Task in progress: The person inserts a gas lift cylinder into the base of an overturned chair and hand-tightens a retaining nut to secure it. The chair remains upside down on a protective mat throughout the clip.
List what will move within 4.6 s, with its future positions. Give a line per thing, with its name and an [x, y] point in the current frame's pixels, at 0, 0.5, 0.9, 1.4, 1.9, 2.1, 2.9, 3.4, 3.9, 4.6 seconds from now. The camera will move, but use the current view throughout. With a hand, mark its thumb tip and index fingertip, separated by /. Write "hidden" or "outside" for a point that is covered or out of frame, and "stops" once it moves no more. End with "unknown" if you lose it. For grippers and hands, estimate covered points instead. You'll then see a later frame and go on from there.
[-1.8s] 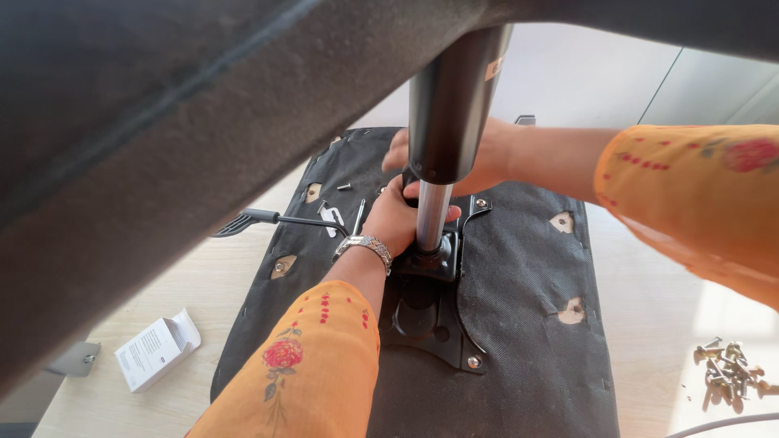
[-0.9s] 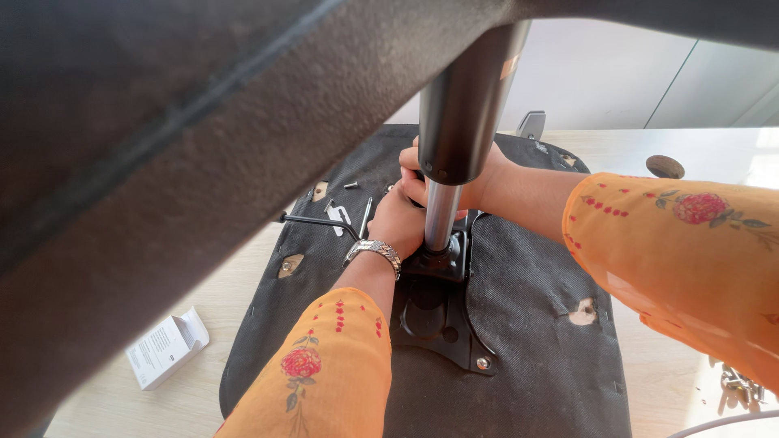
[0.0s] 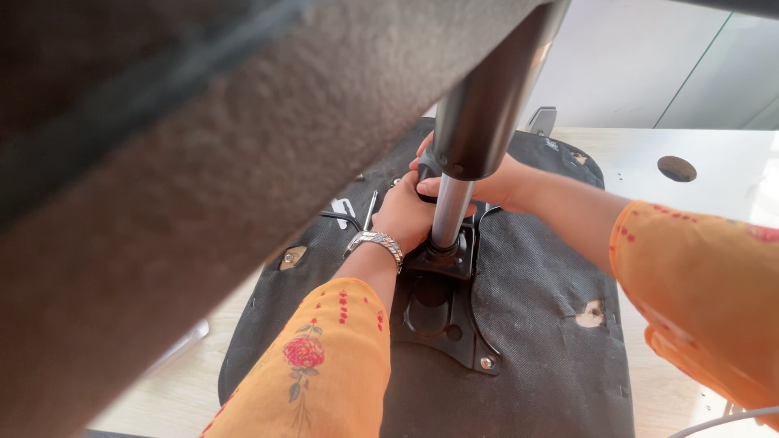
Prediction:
left hand: [476, 212]/[430, 186] [453, 197]/[440, 183] [454, 195]/[418, 164] [482, 210]/[468, 181] [476, 209]/[435, 170] [470, 212]/[431, 167] [476, 175]/[457, 146] [477, 179]/[456, 150] [427, 153]/[406, 159] [420, 154]/[420, 165]
right hand: [423, 189]/[420, 159] [413, 183]/[429, 151] [413, 188]/[424, 153] [411, 186]/[419, 165] [418, 173]/[437, 167] [418, 166]/[432, 163] [434, 196]/[438, 186] [426, 195]/[442, 182] [422, 191]/[416, 158] [422, 173]/[431, 151]

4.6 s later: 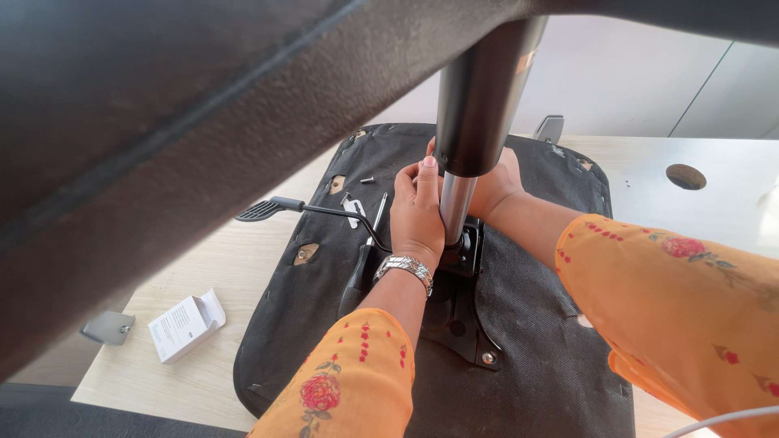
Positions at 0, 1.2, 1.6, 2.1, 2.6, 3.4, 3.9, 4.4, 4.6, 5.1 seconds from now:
left hand: [427, 158]/[428, 169] [424, 163]/[414, 166] [424, 163]/[414, 167] [425, 162]/[418, 170] [423, 163]/[416, 164] [422, 167]/[411, 167] stops
right hand: [429, 177]/[438, 157] [430, 185]/[440, 178] [423, 184]/[444, 183] [432, 192]/[428, 149] [420, 186]/[437, 179] [428, 191]/[435, 174] [424, 182]/[429, 158] [420, 179]/[437, 164] [421, 178]/[446, 180] [425, 186]/[439, 166]

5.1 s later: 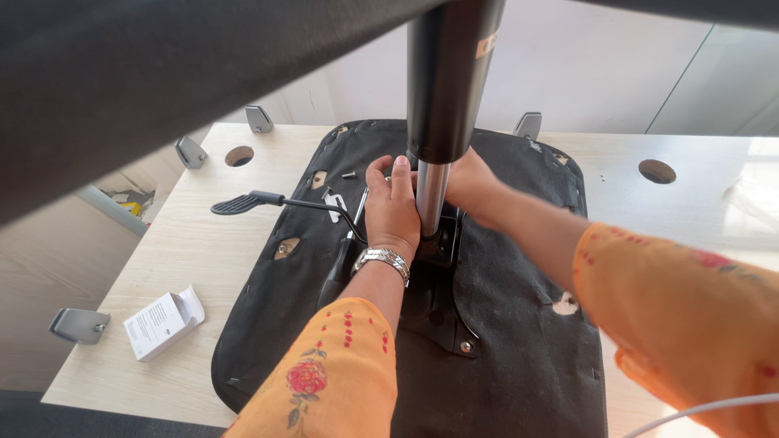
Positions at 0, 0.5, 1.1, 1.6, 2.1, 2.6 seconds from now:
left hand: [400, 161]/[389, 162] [468, 175]/[429, 133] [454, 169]/[437, 135] [458, 163]/[435, 131] [422, 155]/[390, 162] [415, 162]/[395, 162]
right hand: [404, 178]/[419, 159] [426, 189]/[430, 158] [421, 190]/[438, 165] [412, 198]/[438, 157] [410, 182]/[402, 164] [396, 176]/[407, 158]

